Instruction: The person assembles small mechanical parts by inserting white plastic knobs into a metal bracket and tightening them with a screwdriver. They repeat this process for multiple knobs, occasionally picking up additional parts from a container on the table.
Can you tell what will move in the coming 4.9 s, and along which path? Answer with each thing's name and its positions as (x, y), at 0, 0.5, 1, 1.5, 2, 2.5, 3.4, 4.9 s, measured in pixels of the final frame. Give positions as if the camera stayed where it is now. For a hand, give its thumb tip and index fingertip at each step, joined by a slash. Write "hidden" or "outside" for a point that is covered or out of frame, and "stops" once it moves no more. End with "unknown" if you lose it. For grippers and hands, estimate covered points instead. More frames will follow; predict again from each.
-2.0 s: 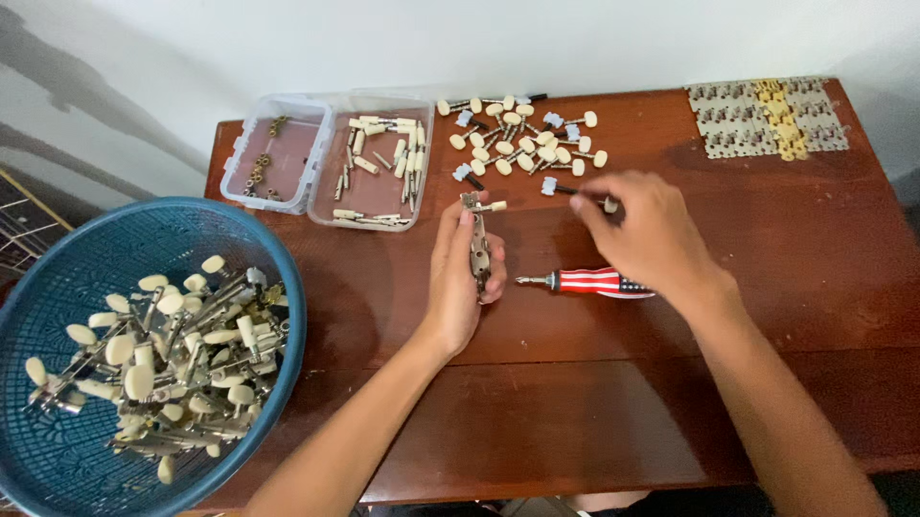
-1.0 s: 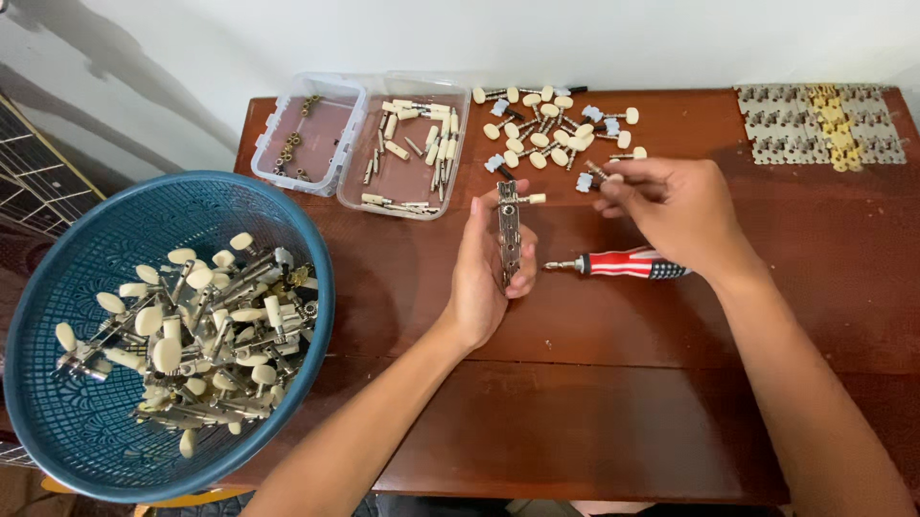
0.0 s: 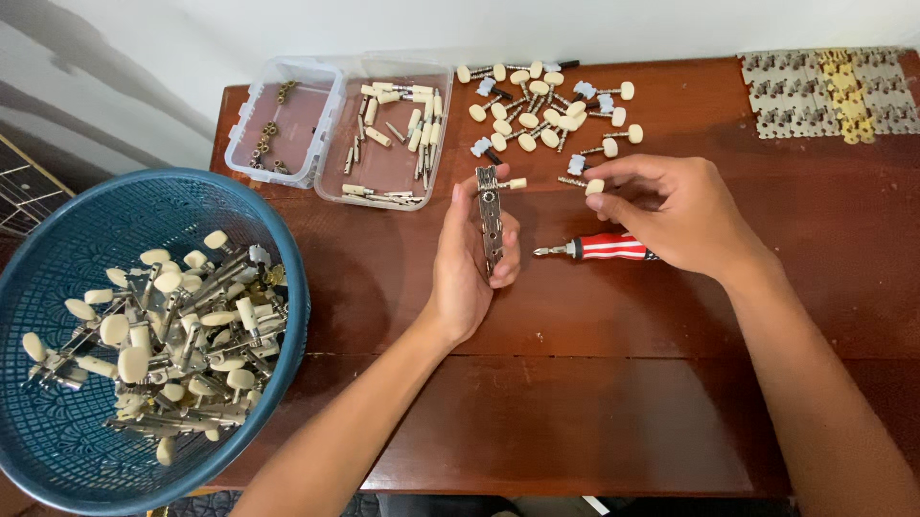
metal tuner bracket: (490, 220) (491, 219) (466, 213) (466, 214) (467, 214) (466, 213) (485, 224) (508, 234)
cream tuning knob with metal shaft: hidden hidden hidden hidden hidden (539, 151) (572, 212) (549, 248)
left hand: (458, 184)/(506, 169) (461, 186)/(509, 168) (440, 181)/(481, 163) (436, 181)/(476, 161) (440, 181)/(478, 165) (438, 183)/(475, 164) (460, 186)/(493, 170) (497, 203)/(522, 178)
right hand: (601, 201)/(594, 176) (594, 204)/(587, 179) (603, 200)/(593, 191) (588, 157)/(584, 135) (560, 162)/(564, 137) (535, 162)/(538, 154) (581, 230)/(593, 221) (549, 255)/(555, 244)

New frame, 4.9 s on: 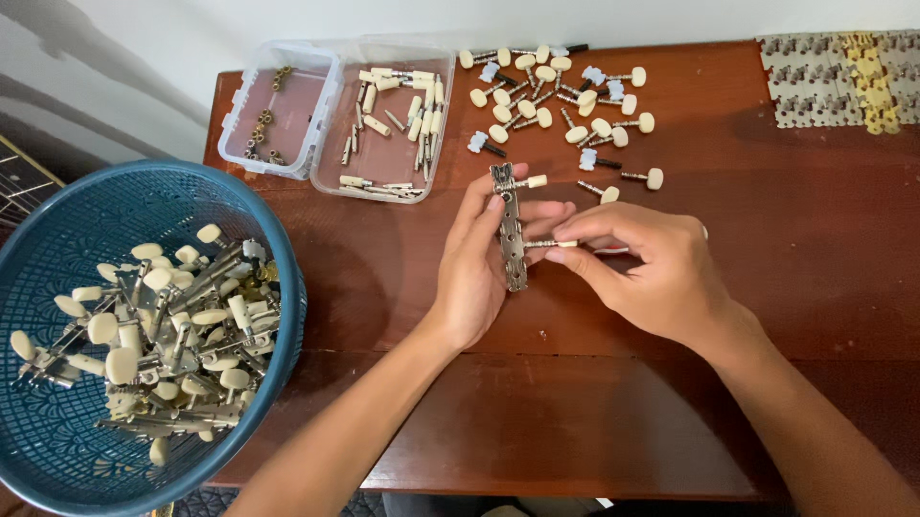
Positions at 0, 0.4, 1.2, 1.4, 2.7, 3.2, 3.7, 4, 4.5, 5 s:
metal tuner bracket: (510, 228) (513, 229) (527, 239) (526, 240) (533, 247) (535, 252) (544, 262) (542, 264) stops
cream tuning knob with metal shaft: (553, 244) (549, 245) (547, 246) (547, 243) (549, 253) (558, 251) (564, 262) stops
left hand: (499, 197)/(525, 170) (503, 198)/(529, 173) (517, 210)/(545, 184) (517, 210)/(544, 183) (518, 220)/(548, 202) (536, 228)/(549, 228) (543, 239)/(556, 247) (545, 240)/(557, 249) (545, 245)/(555, 254) (543, 248)/(552, 258)
right hand: (554, 252)/(560, 241) (548, 258)/(557, 241) (546, 253)/(557, 242) (552, 242)/(559, 238) (557, 253)/(568, 254) (560, 254)/(576, 257) (571, 257)/(583, 262) (582, 251)/(581, 263) (583, 252)/(583, 259) (564, 270)/(581, 265)

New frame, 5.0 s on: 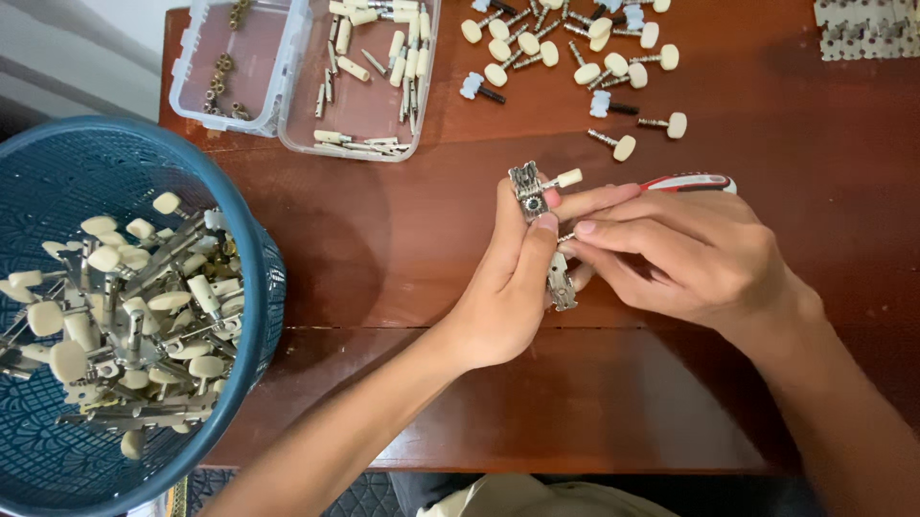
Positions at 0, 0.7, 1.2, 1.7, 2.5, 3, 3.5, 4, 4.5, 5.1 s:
metal tuner bracket: (545, 236) (548, 240) (557, 247) (574, 280) (595, 208) (585, 198) (557, 183) (555, 201) (562, 208) (571, 218)
cream tuning knob with metal shaft: (569, 236) (564, 241) (581, 244) (601, 279) (607, 209) (591, 201) (583, 192) (572, 205) (578, 208) (583, 224)
left hand: (549, 212)/(560, 223) (533, 180)/(610, 181) (549, 186)/(610, 203) (578, 217)/(623, 202) (582, 243)/(612, 199) (564, 216)/(593, 208) (547, 197)/(574, 200) (557, 223)/(555, 241) (564, 241)/(565, 232) (566, 255)/(557, 252)
right hand: (572, 236)/(593, 231) (572, 238)/(560, 224) (559, 249)/(573, 209) (573, 277)/(577, 214) (601, 201)/(652, 128) (595, 210)/(639, 110) (579, 187)/(632, 151) (573, 212)/(592, 199) (593, 216)/(588, 182) (603, 223)/(600, 200)

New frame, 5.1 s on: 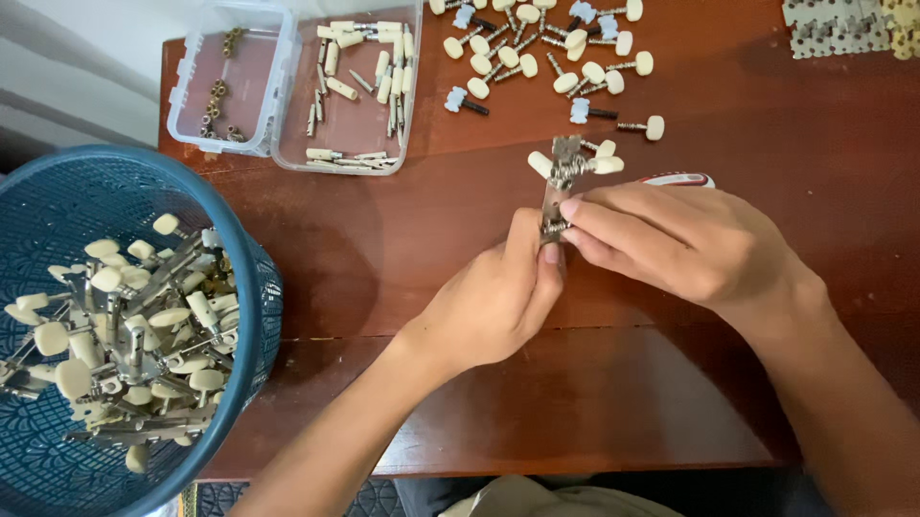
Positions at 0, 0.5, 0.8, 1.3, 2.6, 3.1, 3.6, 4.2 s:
metal tuner bracket: (553, 221) (556, 215) (560, 214) (537, 193) (458, 151) (464, 151) (517, 169) (532, 181)
cream tuning knob with metal shaft: (562, 225) (561, 222) (562, 221) (548, 198) hidden hidden (556, 105) (556, 105)
cream tuning knob with metal shaft: hidden hidden hidden hidden (505, 70) (505, 67) (590, 171) (559, 187)
left hand: (551, 257)/(543, 255) (554, 253)/(560, 241) (552, 253)/(561, 247) (541, 222)/(556, 201) (461, 173)/(488, 160) (465, 174)/(494, 160) (515, 190)/(544, 187) (532, 204)/(557, 193)
right hand: (582, 223)/(576, 202) (568, 227)/(565, 201) (566, 227)/(570, 206) (561, 199)/(562, 193) (503, 74)/(507, 60) (513, 80)/(509, 65) (592, 175)/(594, 158) (566, 182)/(566, 175)

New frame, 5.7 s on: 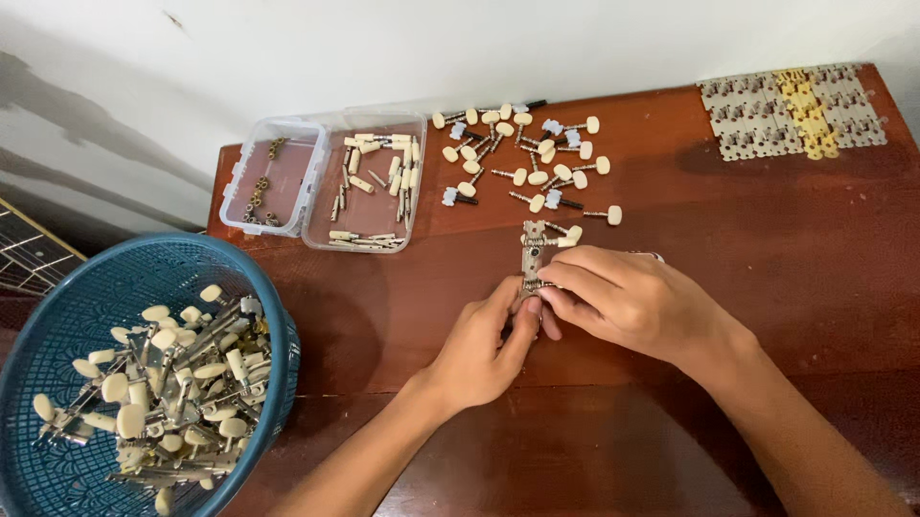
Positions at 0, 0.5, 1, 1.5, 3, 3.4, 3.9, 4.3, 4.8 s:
metal tuner bracket: (530, 281) (530, 283) (532, 273) (536, 277) (544, 284) (542, 285) (530, 277) (507, 267) (446, 244)
cream tuning knob with metal shaft: (545, 284) (538, 287) (538, 282) (533, 287) (551, 293) (550, 294) (547, 288) (525, 274) (559, 204)
left hand: (537, 304)/(550, 310) (536, 306)/(542, 303) (528, 294)/(552, 285) (532, 307)/(547, 306) (524, 307)/(519, 318) (520, 309)/(514, 324) (513, 304)/(521, 313) (493, 289)/(513, 302) (441, 267)/(467, 278)
right hand: (556, 278)/(548, 277) (550, 281)/(547, 283) (549, 278)/(543, 275) (553, 304)/(537, 292) (543, 286)/(573, 226) (534, 298)/(574, 233) (526, 288)/(572, 215) (531, 283)/(529, 278) (560, 217)/(557, 210)

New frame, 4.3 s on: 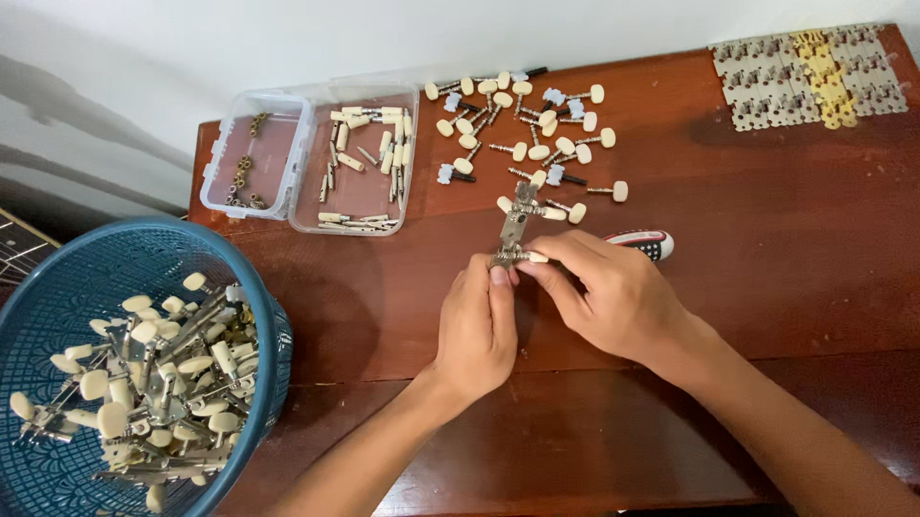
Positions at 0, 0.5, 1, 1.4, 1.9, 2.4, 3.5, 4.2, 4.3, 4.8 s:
metal tuner bracket: (507, 248) (442, 224) (440, 221) (434, 218) (442, 219) (457, 222) (497, 238) (504, 243) stops
cream tuning knob with metal shaft: (526, 256) (562, 180) hidden hidden hidden hidden hidden hidden hidden hidden
cream tuning knob with metal shaft: hidden hidden hidden (493, 104) (501, 111) (530, 249) (520, 250) stops
left hand: (493, 271)/(513, 285) (438, 250)/(465, 260) (437, 246)/(462, 256) (432, 244)/(457, 254) (437, 246)/(464, 256) (448, 248)/(478, 260) (485, 266)/(517, 277) (491, 271)/(517, 280) stops
right hand: (532, 265)/(531, 259) (563, 193)/(560, 186) (499, 89)/(484, 83) (484, 115)/(482, 88) (501, 121)/(493, 104) (534, 269)/(532, 244) (528, 257)/(531, 240) (529, 250)/(533, 245) (527, 250)/(532, 247) (532, 246)/(542, 253)

